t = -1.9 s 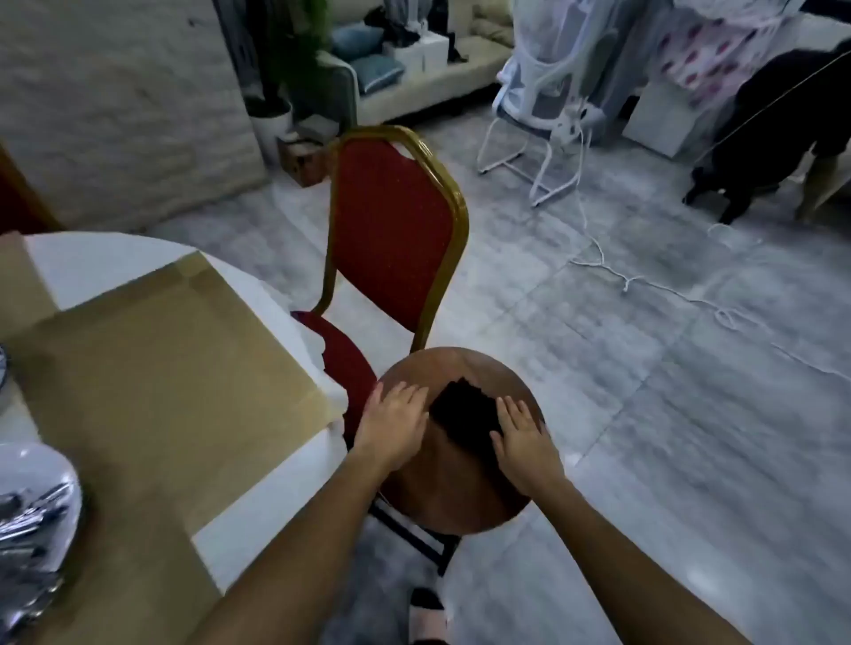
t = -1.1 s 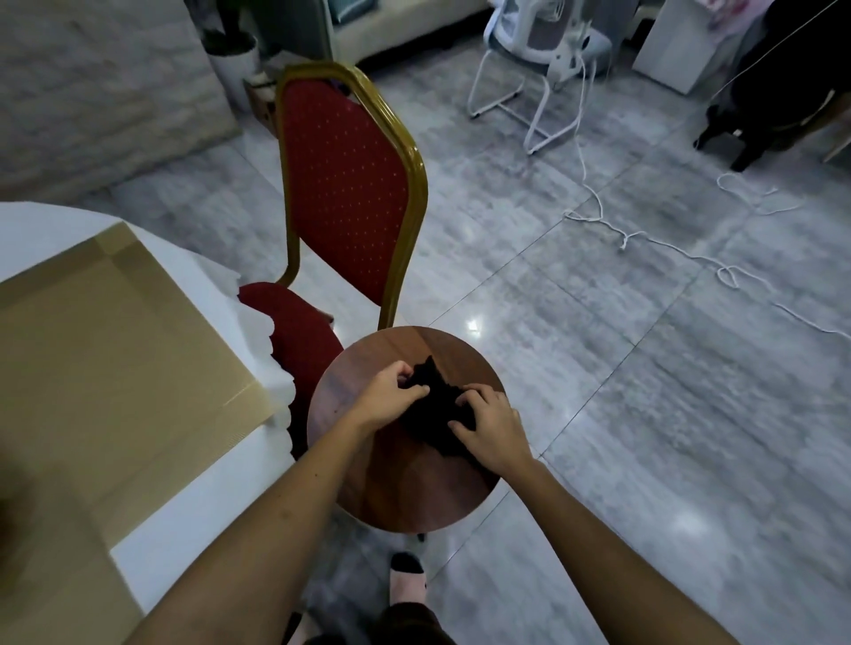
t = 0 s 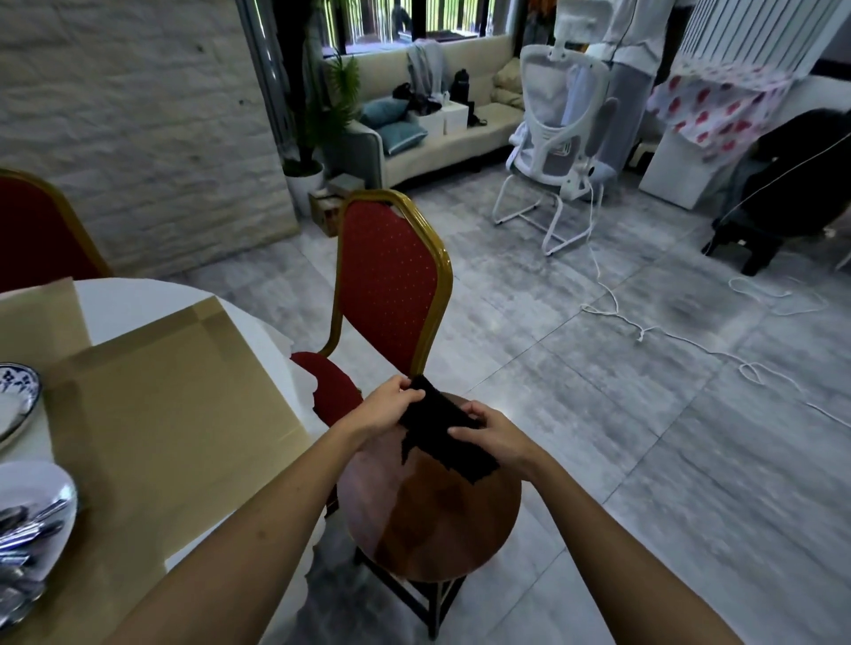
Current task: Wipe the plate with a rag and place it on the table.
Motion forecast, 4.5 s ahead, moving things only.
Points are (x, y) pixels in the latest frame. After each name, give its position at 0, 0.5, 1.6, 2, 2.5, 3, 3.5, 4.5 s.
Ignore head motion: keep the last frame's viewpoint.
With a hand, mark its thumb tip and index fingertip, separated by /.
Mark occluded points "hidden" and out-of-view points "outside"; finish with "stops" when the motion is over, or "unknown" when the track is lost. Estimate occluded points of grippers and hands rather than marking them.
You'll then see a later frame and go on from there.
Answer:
black rag: (440, 430) (450, 407) (418, 420) (287, 450) (72, 535) outside outside outside
left hand: (423, 390)/(422, 392) (428, 363)/(429, 364) (403, 380)/(400, 379) (275, 391)/(276, 391) outside/(3, 479) outside outside outside
right hand: (447, 429)/(451, 421) (464, 419)/(443, 417) (441, 458)/(429, 429) (277, 449)/(287, 447) (26, 529)/(40, 523) outside outside outside

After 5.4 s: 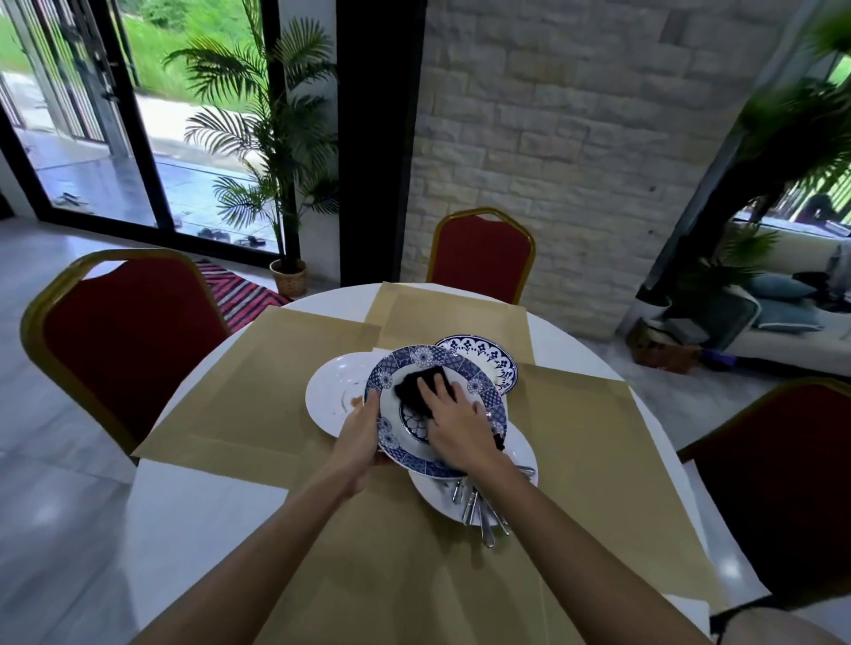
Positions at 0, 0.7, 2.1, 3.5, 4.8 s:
black rag: (428, 395) (472, 383) (457, 423) (453, 386) (489, 357)
blue-rimmed plate with flower centre: (433, 411) (447, 410) (443, 371) (463, 353) (474, 384)
left hand: (376, 387)/(400, 390) (388, 383)/(413, 389) (376, 348)/(398, 355) (400, 335)/(422, 354) (405, 339)/(435, 357)
right hand: (429, 415)/(420, 375) (472, 405)/(458, 361) (464, 443)/(443, 412) (457, 406)/(457, 367) (507, 378)/(479, 339)

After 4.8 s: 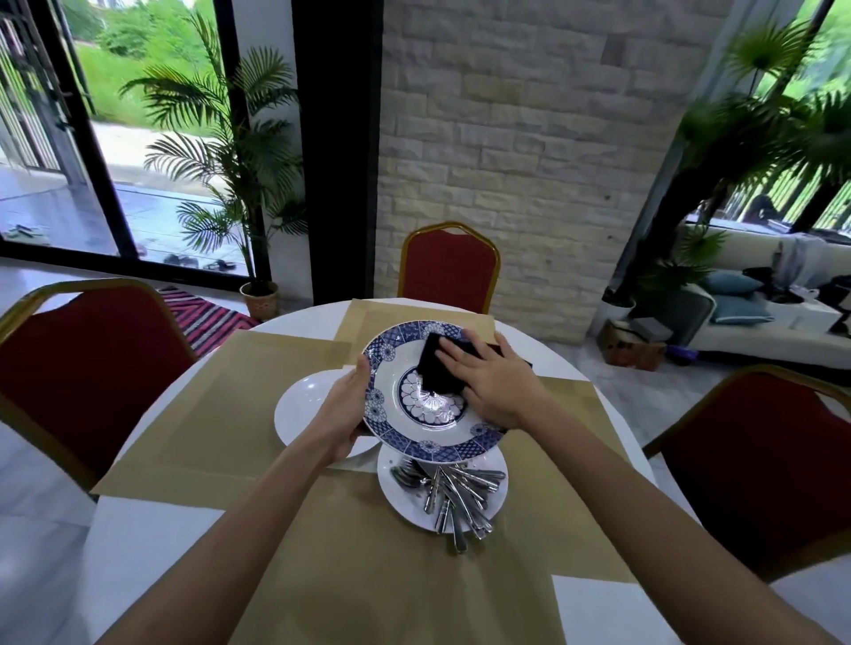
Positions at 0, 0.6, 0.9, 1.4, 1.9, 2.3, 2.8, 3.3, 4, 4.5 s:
black rag: (447, 364) (442, 360) (529, 321) (490, 362) (447, 325) (426, 356) (448, 347) (495, 361) (511, 390) (537, 362)
blue-rimmed plate with flower centre: (435, 392) (414, 365) (440, 326) (424, 357) (428, 369) (421, 364) (424, 368) (439, 375) (439, 353) (453, 393)
left hand: (364, 353)/(395, 368) (345, 312)/(386, 352) (352, 313)/(379, 314) (349, 331)/(376, 335) (361, 330)/(388, 333) (354, 330)/(378, 335) (366, 323)/(390, 329) (374, 322)/(402, 343) (385, 359)/(404, 349) (395, 335)/(412, 354)
right hand: (463, 383)/(438, 348) (436, 391)/(410, 350) (497, 334)/(487, 299) (477, 375)/(491, 335) (444, 325)/(448, 290) (419, 374)/(414, 326) (440, 354)/(449, 321) (488, 308)/(475, 303) (510, 350)/(520, 340) (497, 339)/(494, 337)

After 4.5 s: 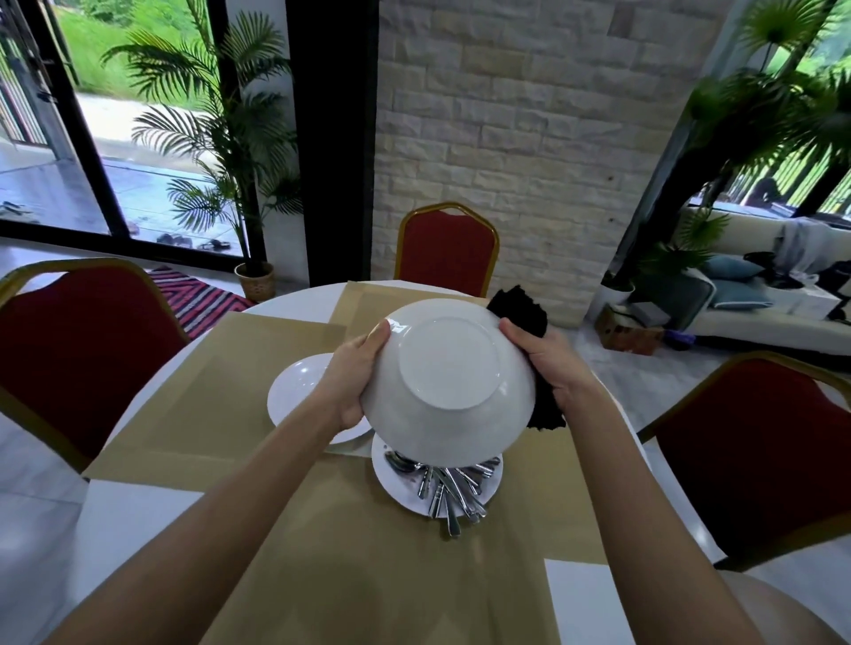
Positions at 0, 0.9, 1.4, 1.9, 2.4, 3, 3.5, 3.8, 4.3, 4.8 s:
black rag: (535, 348) (517, 376) (422, 385) (469, 350) (446, 430) (505, 442) (557, 439) (579, 443) (585, 460) (573, 396)
blue-rimmed plate with flower centre: (448, 380) (435, 352) (416, 361) (447, 393) (413, 393) (419, 382) (504, 373) (533, 390) (541, 411) (548, 415)
left hand: (389, 320)/(407, 340) (363, 340)/(386, 347) (358, 321)/(400, 349) (371, 353)/(414, 371) (341, 353)/(383, 365) (341, 352)/(385, 360) (453, 372)/(457, 366) (488, 393)/(483, 394) (505, 408)/(488, 408) (449, 375)/(449, 373)
right hand: (495, 325)/(491, 323) (491, 322)/(485, 327) (418, 408)/(411, 382) (472, 366)/(457, 331) (449, 442)/(422, 420) (464, 390)/(473, 382) (534, 395)/(539, 397) (562, 404)/(578, 414) (569, 426)/(586, 444) (566, 408)/(582, 396)

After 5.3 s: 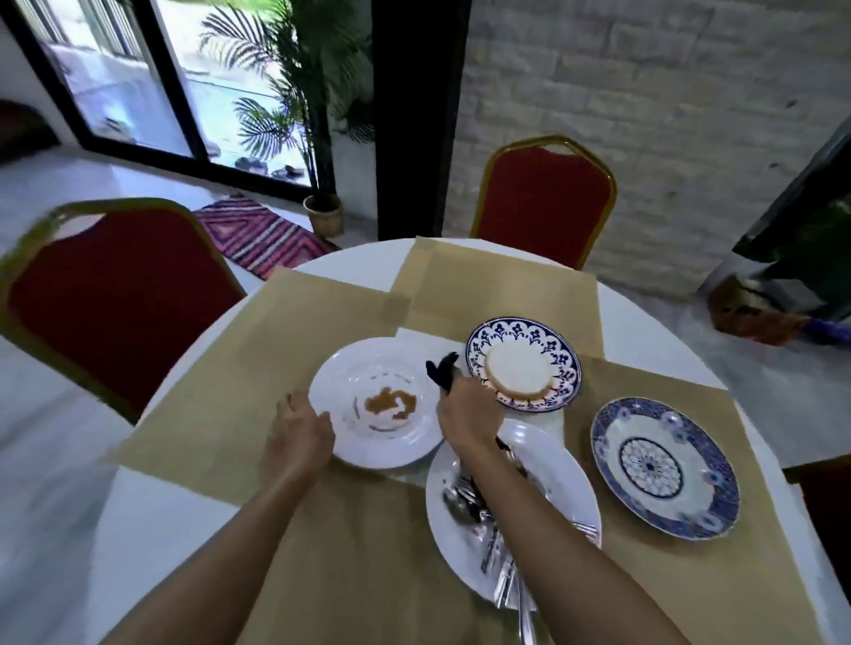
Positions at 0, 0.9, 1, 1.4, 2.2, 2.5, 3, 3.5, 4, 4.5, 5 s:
black rag: (445, 375) (491, 387) (520, 377) (503, 432) (521, 489) (565, 569) (567, 444) (631, 472) (548, 564) (586, 546) (588, 448)
plain white deep plate: (380, 402) (406, 384) (426, 397) (513, 469) (546, 484) (513, 484) (573, 543) (557, 497) (542, 463) (545, 459) (578, 509)
left hand: (323, 412)/(301, 393) (335, 373)/(339, 357) (347, 382)/(353, 366) (409, 420)/(453, 422) (425, 432)/(469, 431) (401, 429)/(434, 432) (458, 441)/(503, 440) (455, 431)/(489, 417) (434, 423)/(467, 416) (433, 421)/(459, 401) (448, 429)/(501, 442)
right hand: (450, 384)/(451, 377) (482, 365)/(484, 371) (520, 367)/(523, 364) (494, 452)/(492, 395) (483, 509)/(473, 437) (554, 593)/(515, 524) (542, 455)/(507, 390) (628, 503)/(646, 434) (559, 634)/(544, 562) (601, 592)/(582, 518) (557, 458)/(541, 387)

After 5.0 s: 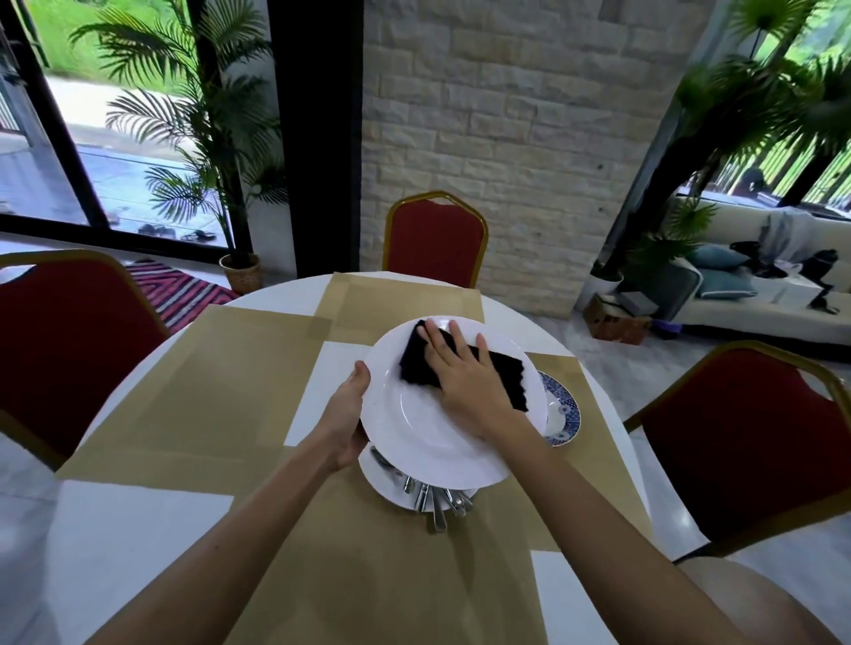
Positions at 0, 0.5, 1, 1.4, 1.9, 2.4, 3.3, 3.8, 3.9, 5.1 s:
black rag: (455, 364) (437, 441) (471, 353) (473, 349) (438, 420) (509, 329) (418, 301) (449, 286) (479, 301) (460, 337)
plain white deep plate: (452, 402) (427, 388) (446, 411) (419, 396) (416, 375) (412, 329) (435, 379) (435, 370) (424, 359) (410, 359)
left hand: (362, 359)/(398, 364) (341, 358)/(372, 359) (362, 352)/(392, 361) (330, 353)/(354, 352) (347, 351)/(361, 345) (339, 321)/(341, 332) (352, 324)/(384, 326) (347, 316)/(375, 326) (330, 317)/(354, 326) (317, 326)/(346, 334)
right hand: (437, 375)/(422, 332) (431, 461)/(401, 436) (499, 356)/(451, 328) (489, 367)/(480, 322) (421, 437)/(436, 410) (470, 329)/(475, 311) (417, 308)/(402, 285) (448, 278)/(440, 273) (473, 286)/(463, 298) (473, 366)/(459, 318)

